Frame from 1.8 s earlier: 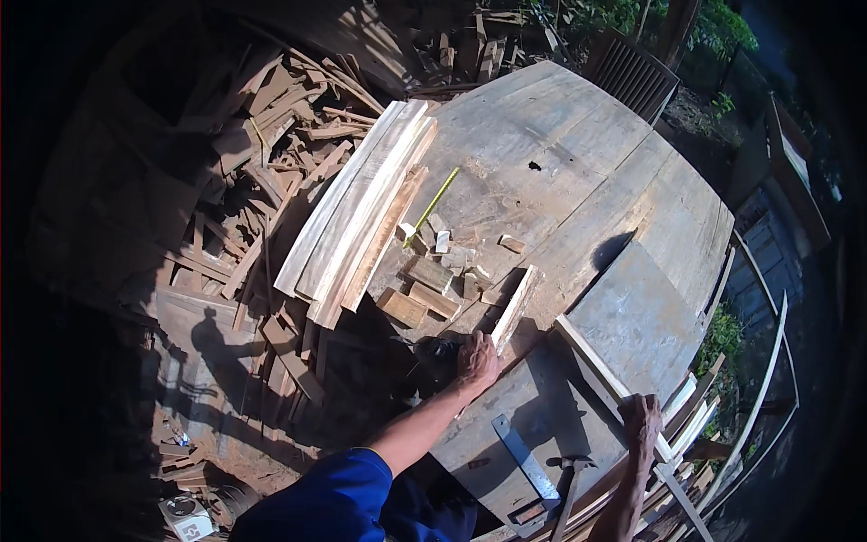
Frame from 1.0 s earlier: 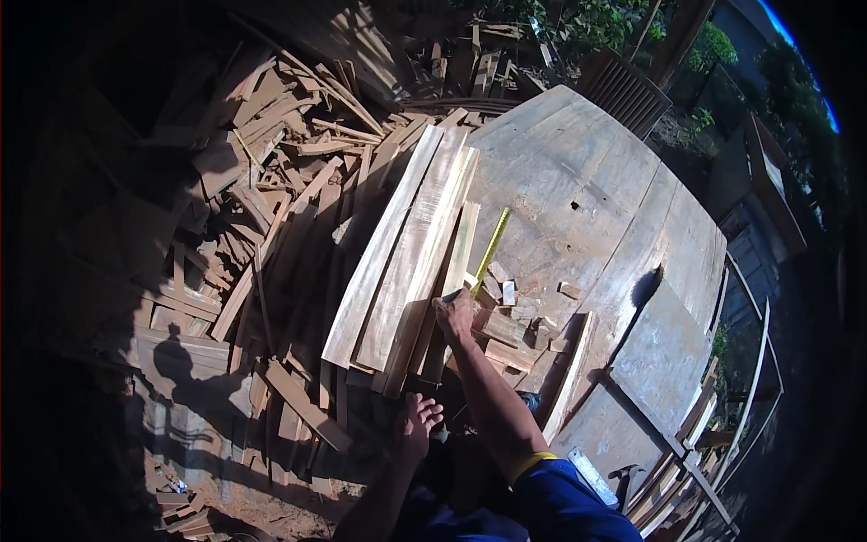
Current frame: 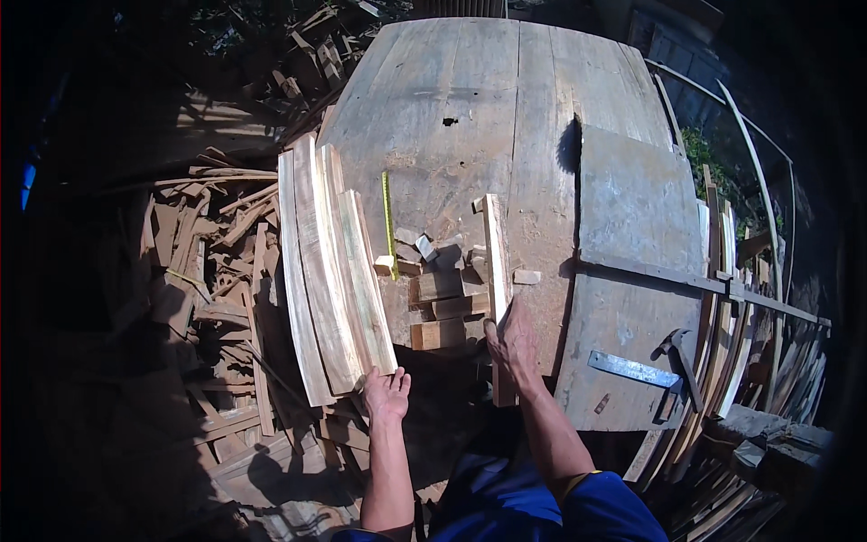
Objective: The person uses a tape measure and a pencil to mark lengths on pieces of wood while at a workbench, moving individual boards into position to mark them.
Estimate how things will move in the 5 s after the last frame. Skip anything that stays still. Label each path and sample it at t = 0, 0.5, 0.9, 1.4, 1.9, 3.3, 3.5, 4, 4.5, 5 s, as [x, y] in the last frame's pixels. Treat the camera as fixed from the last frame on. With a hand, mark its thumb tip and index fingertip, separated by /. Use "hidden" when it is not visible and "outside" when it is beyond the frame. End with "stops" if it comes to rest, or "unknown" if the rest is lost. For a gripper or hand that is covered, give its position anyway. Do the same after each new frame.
short narrow wooden strip: [499, 291] [405, 276] [406, 285] [406, 285] [414, 270] [420, 284] stops
dark pencil: hidden hidden hidden hidden hidden [397, 254] [396, 254] [397, 246] [395, 238] [391, 232]
left hand: [375, 367]/[391, 364] [387, 384]/[397, 380] [430, 413]/[423, 411] [383, 372]/[357, 376] [408, 331]/[391, 357] [413, 353]/[400, 354] [412, 356]/[401, 354] [414, 357]/[402, 354] [417, 360]/[398, 353] [426, 356]/[398, 351]
right hand: [493, 322]/[516, 299] [408, 322]/[407, 314] [687, 366]/[695, 358] [798, 395]/[797, 364] unknown

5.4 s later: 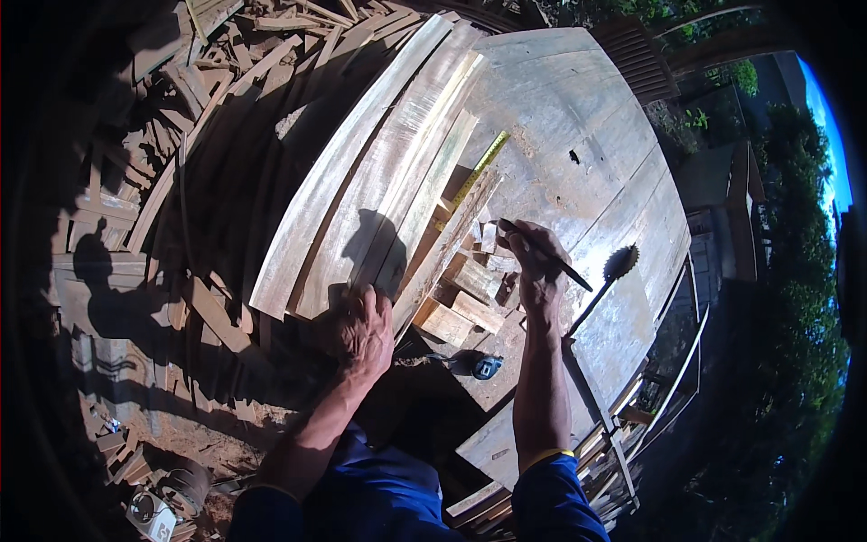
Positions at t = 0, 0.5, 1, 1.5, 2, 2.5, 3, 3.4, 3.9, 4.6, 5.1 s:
short narrow wooden strip: [444, 251] [431, 228] [402, 204] [414, 217] [394, 231] stops
dark pencil: [553, 257] outside hidden hidden hidden hidden hidden hidden hidden hidden hidden
tan wooden board: hidden hidden [530, 466] [535, 443] [522, 464] [567, 450] [554, 405] [548, 367] [551, 370] [554, 373] [561, 376]
left hand: [377, 318]/[371, 291] [410, 297]/[399, 259] [394, 248]/[367, 222] [382, 307]/[368, 274] [434, 409]/[424, 386] [548, 481]/[556, 466] [550, 368]/[545, 363] [526, 322]/[516, 320] [540, 332]/[530, 330] [543, 332]/[528, 346] [555, 387]/[578, 375]
right hand: [508, 238]/[511, 225] outside unknown

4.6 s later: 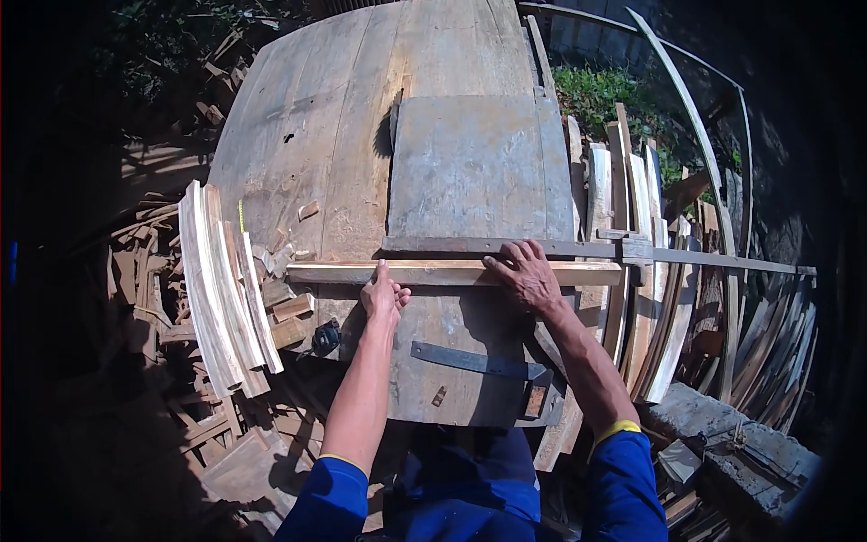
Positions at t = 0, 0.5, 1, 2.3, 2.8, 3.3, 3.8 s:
tan wooden board: [454, 274] [463, 269] [455, 263] [454, 247] [468, 245] [468, 245] [453, 238]
grey sliding saw table with fence: [477, 248] [477, 248] [484, 247] [476, 232] stops
left hand: [380, 261]/[390, 283] [456, 289]/[455, 256] [460, 279]/[467, 249] [477, 266]/[483, 232] [471, 262]/[481, 223] [480, 266]/[470, 219] [492, 263]/[476, 217]
right hand: [504, 280]/[491, 257] [499, 282]/[485, 255] [500, 277]/[488, 248] [517, 260]/[514, 242] [516, 258]/[511, 244] [515, 261]/[519, 234] [520, 264]/[539, 225]

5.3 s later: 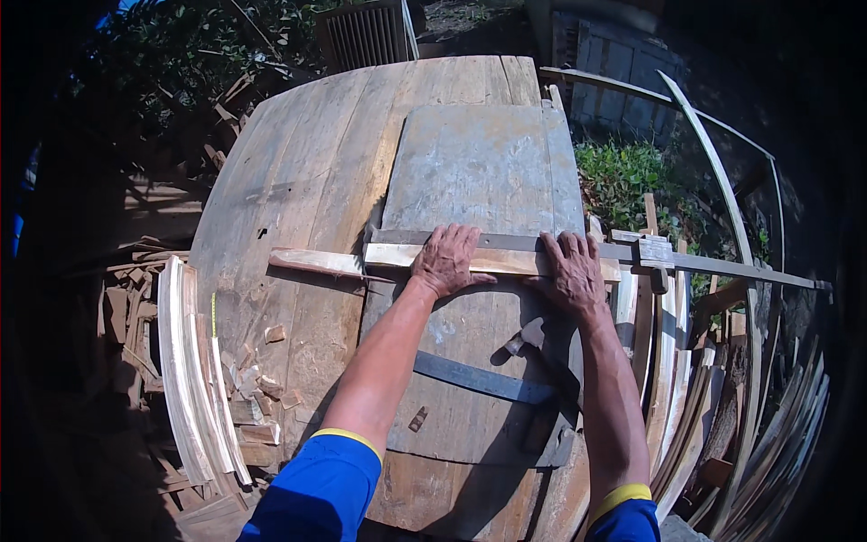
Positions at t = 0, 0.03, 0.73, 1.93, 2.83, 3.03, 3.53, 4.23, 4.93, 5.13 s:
tan wooden board: [494, 260] [496, 260] [499, 290] [434, 302] [477, 311] [478, 319] [487, 332] [488, 232] [489, 210] [489, 208]
grey sliding saw table with fence: [477, 244] [478, 244] [483, 266] [467, 340] [467, 340] [467, 340] [472, 352] [474, 253] [473, 229] [474, 228]
left hand: [496, 283]/[475, 230] [496, 283]/[476, 230] [498, 317]/[490, 260] [293, 286]/[290, 297] [447, 332]/[419, 278] [476, 371]/[454, 297] [477, 362]/[458, 292] [480, 251]/[463, 201] [481, 233]/[464, 188] [482, 229]/[465, 185]
right hand: [532, 283]/[549, 234] [532, 282]/[550, 233] [539, 309]/[555, 254] [498, 318]/[494, 282] [525, 339]/[533, 298] [558, 342]/[568, 308] [662, 320]/[644, 317] [640, 230]/[629, 224] [630, 205]/[621, 205] [630, 203]/[621, 203]

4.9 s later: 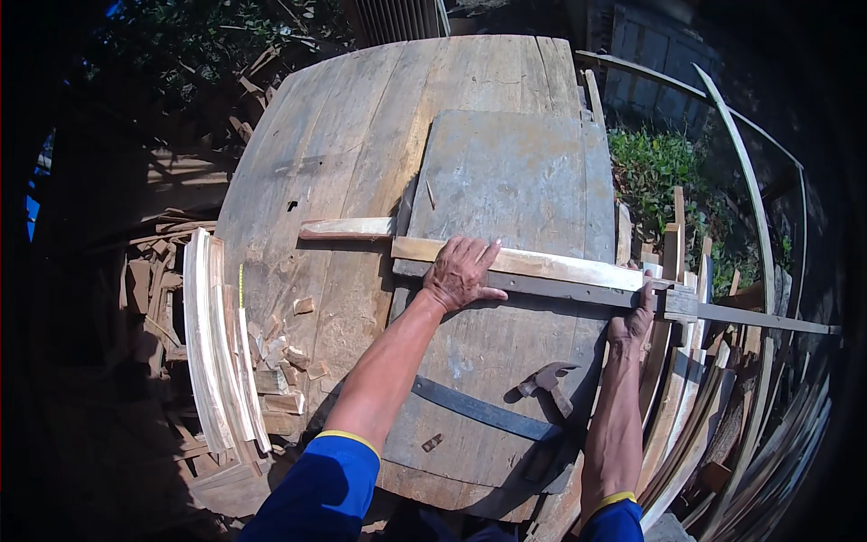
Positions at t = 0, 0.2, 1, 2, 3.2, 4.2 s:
tan wooden board: [519, 263] [520, 257] [526, 247] [481, 396] [471, 398] [246, 373]
short tapered wood offcut: [347, 229] [347, 229] [347, 229] [347, 229] [265, 386] [267, 398]
grey sliding saw table with fence: [501, 282] [502, 279] [507, 266] [481, 393] [493, 384] [493, 384]
left hand: [506, 299]/[498, 244] [508, 295]/[499, 239] [511, 284]/[501, 228] [345, 297]/[342, 277] [288, 415]/[267, 398] [346, 507]/[347, 504]
right hand: [653, 283]/[648, 268] [655, 278]/[649, 264] [657, 263]/[650, 250] [487, 388]/[503, 379] [489, 382]/[505, 366] [241, 332]/[261, 330]

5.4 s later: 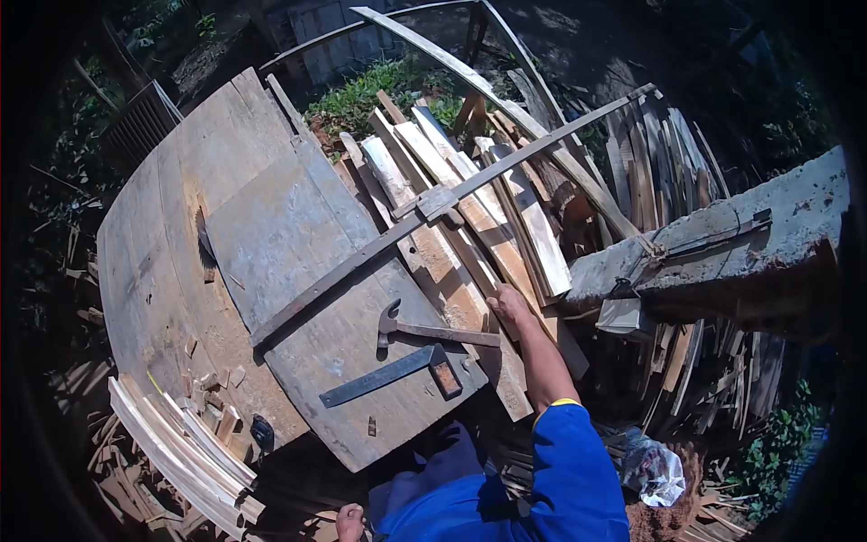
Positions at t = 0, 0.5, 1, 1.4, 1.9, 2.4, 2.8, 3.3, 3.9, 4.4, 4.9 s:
long bark-edged wooden board: [477, 268] [473, 262] [485, 290] [529, 355] [513, 383] [353, 522] [258, 496] [257, 470] [292, 484] [246, 508] [233, 505]
left hand: [361, 508]/[361, 507] [386, 502]/[384, 501] [395, 476]/[387, 472] [439, 461]/[438, 449] [510, 444]/[520, 421] [198, 491]/[227, 473] [191, 499]/[206, 476] [196, 481]/[217, 452] [184, 471]/[199, 442] [185, 501]/[206, 475] [195, 522]/[204, 478]
right hand: [492, 301]/[500, 283] [493, 293]/[497, 278] [522, 366]/[525, 354] [570, 488]/[577, 469] [560, 521]/[581, 502] [569, 503]/[574, 483] [544, 473]/[545, 468] [539, 454]/[542, 449] [524, 469]/[521, 458] [486, 495]/[485, 495] [477, 493]/[471, 485]

